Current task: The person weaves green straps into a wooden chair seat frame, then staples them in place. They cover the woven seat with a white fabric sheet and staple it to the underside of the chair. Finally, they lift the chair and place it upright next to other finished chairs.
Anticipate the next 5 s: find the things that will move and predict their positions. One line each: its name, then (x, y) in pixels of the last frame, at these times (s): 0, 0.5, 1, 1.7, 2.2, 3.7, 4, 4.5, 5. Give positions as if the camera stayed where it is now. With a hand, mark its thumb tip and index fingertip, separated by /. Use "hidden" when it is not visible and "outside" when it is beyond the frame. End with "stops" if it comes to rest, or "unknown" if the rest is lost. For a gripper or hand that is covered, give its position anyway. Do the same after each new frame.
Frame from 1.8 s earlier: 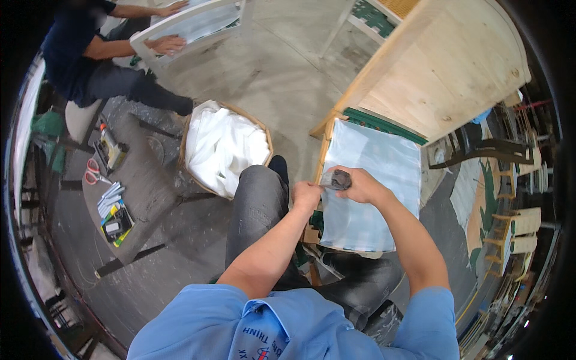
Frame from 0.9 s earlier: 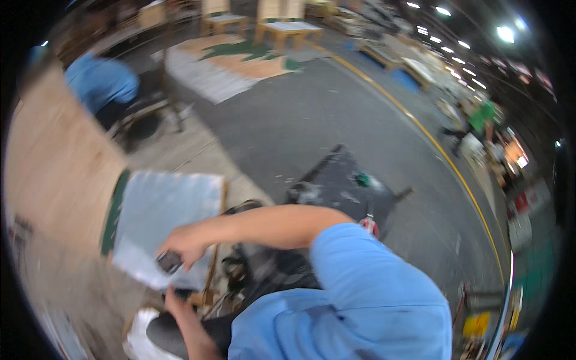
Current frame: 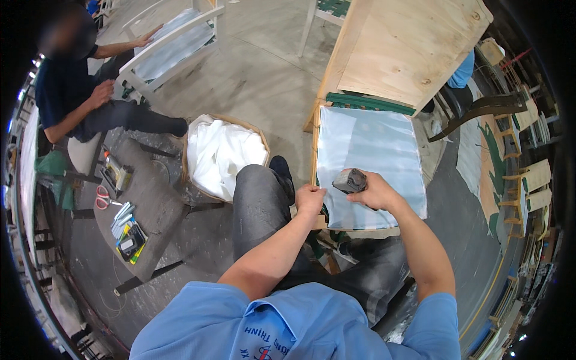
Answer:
gray pneumatic staple gun: (349, 181) (336, 182) (335, 185) (355, 181) (392, 216) (392, 225) (388, 224) (378, 210) (353, 198)
left hand: (325, 189)/(320, 192) (323, 193)/(319, 198) (322, 195)/(317, 197) (316, 205)/(316, 207) (328, 200)/(326, 204) (321, 195)/(318, 200) (317, 196)/(313, 200) (320, 204)/(317, 208) (320, 206)/(316, 210)
right hand: (348, 200)/(345, 176) (339, 200)/(329, 177) (338, 202)/(326, 181) (355, 200)/(350, 173) (385, 235)/(385, 206) (385, 243)/(388, 213) (381, 243)/(383, 213) (373, 230)/(372, 199) (354, 217)/(344, 191)

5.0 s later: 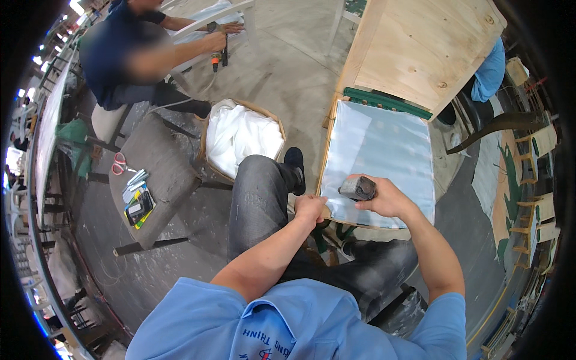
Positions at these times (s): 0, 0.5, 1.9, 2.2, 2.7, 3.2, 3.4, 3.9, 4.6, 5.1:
gray pneumatic staple gun: (357, 188) (345, 190) (379, 204) (389, 218) (373, 212) (351, 207) (345, 211) (344, 215) (334, 212) (334, 212)
left hand: (326, 195)/(322, 199) (326, 198)/(323, 201) (330, 199)/(328, 201) (329, 202)/(326, 206) (326, 205)/(323, 208) (324, 208)/(321, 210) (322, 209)/(320, 211) (321, 210)/(314, 207) (321, 209)/(320, 203) (314, 200)/(313, 196)
right hand: (357, 207)/(350, 179) (346, 209)/(337, 184) (376, 223)/(374, 191) (382, 236)/(384, 203) (370, 232)/(366, 201) (351, 224)/(341, 196) (349, 224)/(336, 200) (356, 220)/(332, 204) (344, 218)/(322, 204) (340, 222)/(327, 200)

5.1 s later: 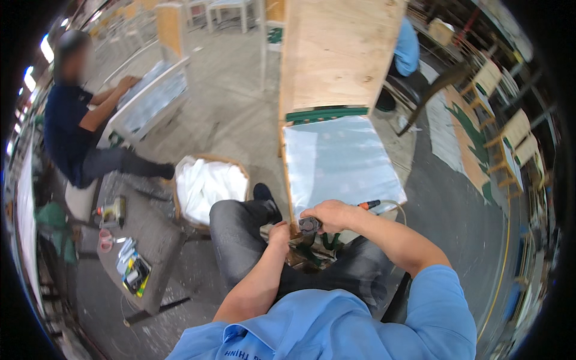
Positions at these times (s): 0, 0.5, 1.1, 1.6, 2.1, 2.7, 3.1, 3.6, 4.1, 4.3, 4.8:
gray pneumatic staple gun: (312, 224) (498, 245) (410, 317) (418, 318) (418, 318) (418, 318) (418, 318) (418, 318) hidden hidden hidden
wooden chair with white fabric seat: (327, 115) (327, 115) (327, 115) (327, 115) (316, 115) (316, 119) (369, 131) (460, 141) (511, 145) (520, 149) (520, 149)
left hand: (292, 222)/(290, 219) (295, 213)/(296, 211) (293, 219)/(289, 211) (256, 175)/(250, 166) outside outside outside unknown
right hand: (321, 231)/(302, 216) (501, 232)/(494, 233) (425, 311)/(420, 310) (428, 276)/(432, 273) (375, 209)/(368, 224) (391, 220)/(373, 208) (414, 254)/(403, 235) (469, 271)/(464, 253) (520, 263)/(512, 250) (523, 267)/(514, 257) (529, 239)/(521, 237)

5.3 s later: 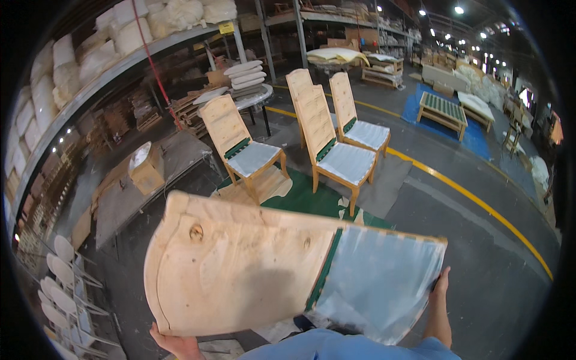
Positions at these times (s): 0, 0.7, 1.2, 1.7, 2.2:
wooden chair with white fabric seat: (324, 269) (289, 188) (287, 185) (287, 180) (278, 152)
left hand: (152, 324)/(159, 306) (183, 166)/(191, 165) (217, 136)/(222, 141) (224, 148)/(230, 151) (240, 144)/(249, 138)
right hand: (449, 264)/(431, 265) (376, 205)/(370, 214) (355, 207)/(350, 217) (343, 205)/(346, 213) (300, 212)/(300, 219)

